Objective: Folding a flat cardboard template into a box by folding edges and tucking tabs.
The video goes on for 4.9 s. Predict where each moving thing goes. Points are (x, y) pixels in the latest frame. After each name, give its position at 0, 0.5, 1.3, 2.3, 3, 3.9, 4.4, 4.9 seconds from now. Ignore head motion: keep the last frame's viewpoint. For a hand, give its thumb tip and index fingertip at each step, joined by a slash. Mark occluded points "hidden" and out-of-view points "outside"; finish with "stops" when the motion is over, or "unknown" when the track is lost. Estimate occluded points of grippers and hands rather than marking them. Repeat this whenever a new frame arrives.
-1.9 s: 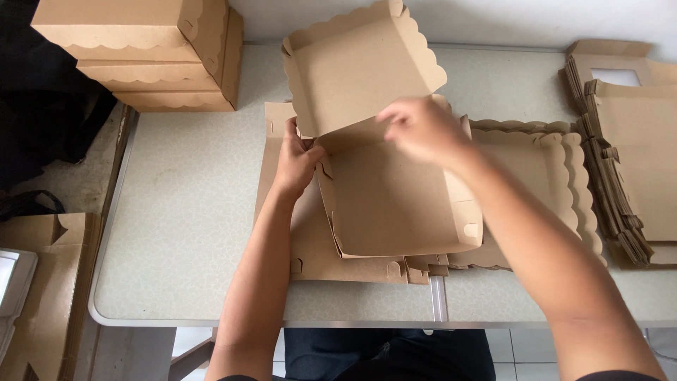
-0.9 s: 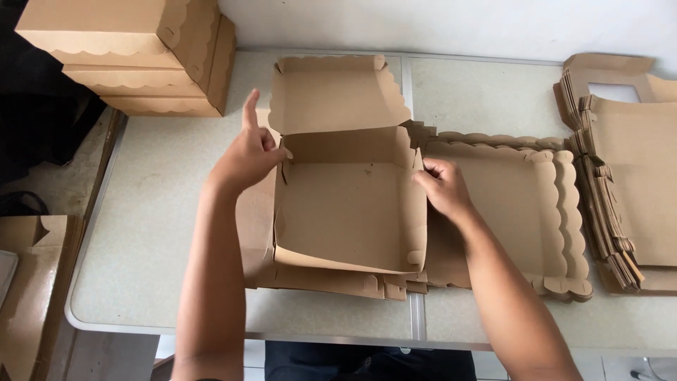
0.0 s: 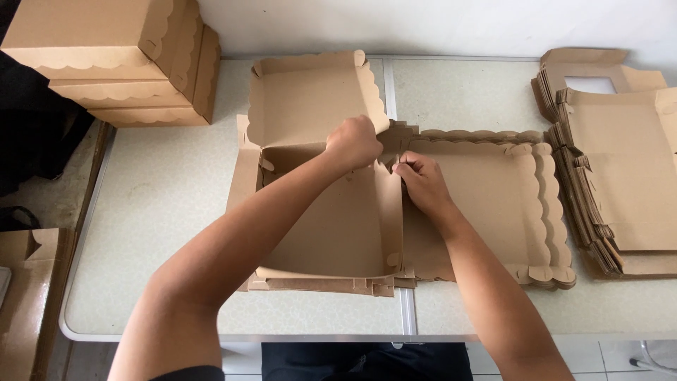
brown cardboard box with scalloped lid: (323, 164) (315, 173) (325, 153) (334, 152) (330, 155) (332, 152) stops
left hand: (370, 150)/(366, 148) (364, 156)/(365, 159) (381, 161)/(379, 163) (379, 183)/(378, 180) (388, 173)/(385, 167) (379, 177)/(377, 176) (383, 177)/(383, 173) (384, 182)/(384, 183)
right hand: (399, 168)/(404, 179) (392, 180)/(396, 193) (403, 167)/(409, 183) (394, 169)/(397, 181) (397, 170)/(396, 182) (392, 164)/(390, 181) (391, 164)/(392, 182) (398, 167)/(398, 181)

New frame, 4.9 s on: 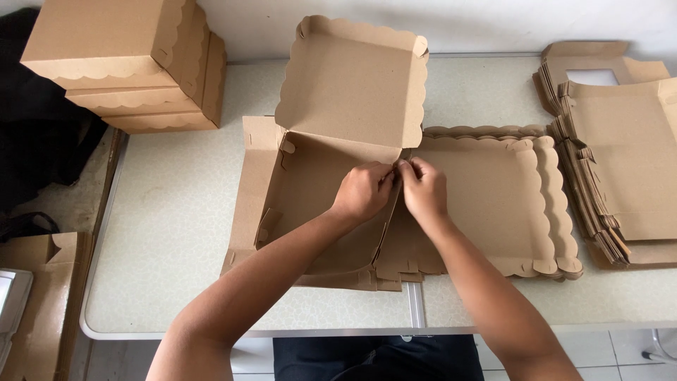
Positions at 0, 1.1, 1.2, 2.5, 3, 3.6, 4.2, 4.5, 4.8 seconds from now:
brown cardboard box with scalloped lid: (342, 148) (364, 139) (359, 143) (360, 151) (360, 137) (365, 182) (356, 187) (344, 187) (341, 186)
left hand: (389, 178)/(389, 179) (312, 139)/(292, 134) (302, 151)/(292, 155) (303, 160)/(297, 173) (300, 158)/(288, 170) (345, 201)/(331, 159) (384, 153)/(380, 151) (399, 157)/(389, 160) (409, 164)/(399, 163)
right hand: (403, 163)/(402, 177) (426, 161)/(427, 169) (420, 161)/(424, 172) (422, 121)/(437, 118) (428, 93)/(445, 49) (408, 131)/(413, 134) (409, 141)/(413, 132) (415, 155)/(421, 145) (416, 156)/(421, 154)

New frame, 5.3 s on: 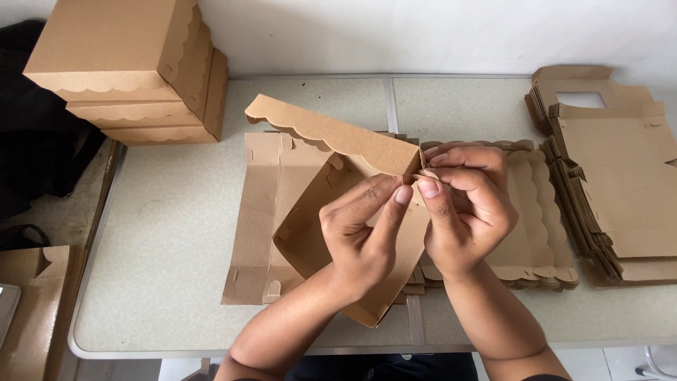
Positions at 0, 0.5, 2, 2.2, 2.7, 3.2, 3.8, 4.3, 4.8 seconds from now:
brown cardboard box with scalloped lid: (347, 201) (349, 198) (371, 197) (382, 188) (389, 168) (395, 194) (400, 194) stops
left hand: (409, 190)/(415, 186) (384, 183)/(402, 198) (410, 172)/(416, 165) (414, 180)/(400, 157) (291, 121)/(303, 120) (377, 162)/(377, 154) (382, 169)/(383, 164) stops
right hand: (425, 177)/(426, 178) (417, 181)/(419, 179) (427, 163)/(432, 165) (476, 135)/(481, 138) (504, 96)/(513, 98) (401, 182)/(417, 172) (406, 178)/(411, 178) (412, 181)/(417, 183) (409, 180)/(415, 184)

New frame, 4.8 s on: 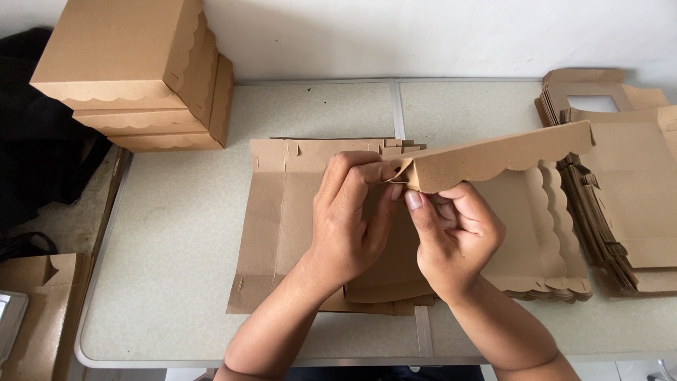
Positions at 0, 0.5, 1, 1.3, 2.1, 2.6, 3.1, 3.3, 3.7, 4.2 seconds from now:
brown cardboard box with scalloped lid: (415, 210) (413, 210) (412, 203) (412, 204) (401, 187) (396, 174) (392, 174) (392, 177) (389, 196) (392, 199)
left hand: (393, 181)/(393, 177) (394, 179)/(392, 178) (398, 181)/(395, 176) (411, 190)/(409, 180) (307, 142)/(310, 142) (306, 134)/(303, 128) (329, 145)/(335, 142) (324, 144)/(335, 139) (320, 159)/(327, 136) (305, 169)/(312, 142)
right hand: (419, 194)/(425, 198) (417, 195)/(424, 196) (414, 176)/(408, 175) (421, 175)/(407, 174) (434, 157)/(425, 152) (479, 127)/(499, 148) (450, 143)/(459, 135) (446, 139)/(455, 129) (440, 163)/(428, 138) (441, 167)/(427, 141)

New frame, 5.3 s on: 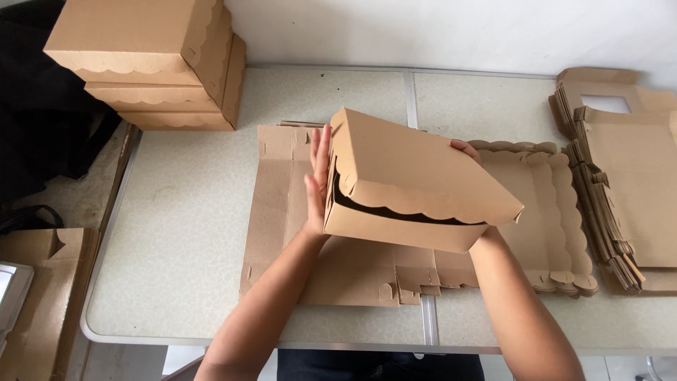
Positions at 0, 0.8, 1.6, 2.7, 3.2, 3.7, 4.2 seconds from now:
brown cardboard box with scalloped lid: (410, 180) (418, 190) (402, 175) (396, 163) (393, 157) (394, 152) (394, 146)
left hand: (306, 178)/(326, 130) (351, 274)/(359, 204) (331, 223)/(328, 182) (319, 199)/(317, 160) (316, 184)/(308, 147) (319, 181)/(316, 147) (324, 178)/(321, 149)
right hand: (459, 171)/(448, 142) (473, 165)/(463, 135) (483, 168)/(474, 137) (478, 187)/(482, 152) (457, 213)/(478, 152) (444, 198)/(479, 153) (448, 195)/(467, 165)

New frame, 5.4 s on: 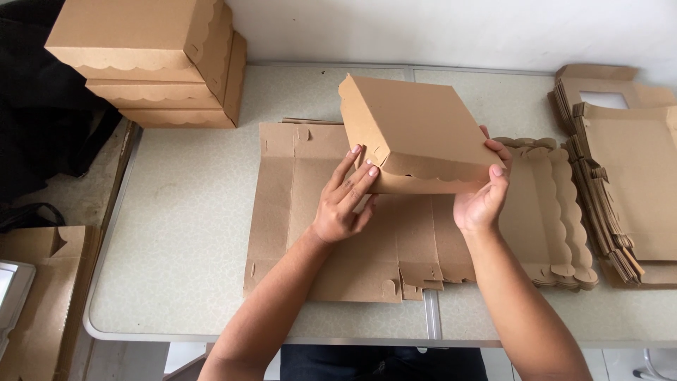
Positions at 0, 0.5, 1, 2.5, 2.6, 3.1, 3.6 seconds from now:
brown cardboard box with scalloped lid: (419, 138) (416, 129) (414, 131) (388, 149) (383, 157) (368, 141) (164, 33)
left hand: (376, 195)/(378, 170) (361, 181)/(357, 154) (362, 184)/(348, 147) (324, 157)/(320, 126) (324, 159)/(323, 130) (293, 140)/(307, 119) (291, 140)/(314, 139)
right hand: (502, 165)/(494, 144) (463, 178)/(485, 149) (439, 179)/(476, 152) (444, 179)/(453, 140) (432, 178)/(445, 158) (415, 182)/(430, 164) (236, 35)/(265, 29)

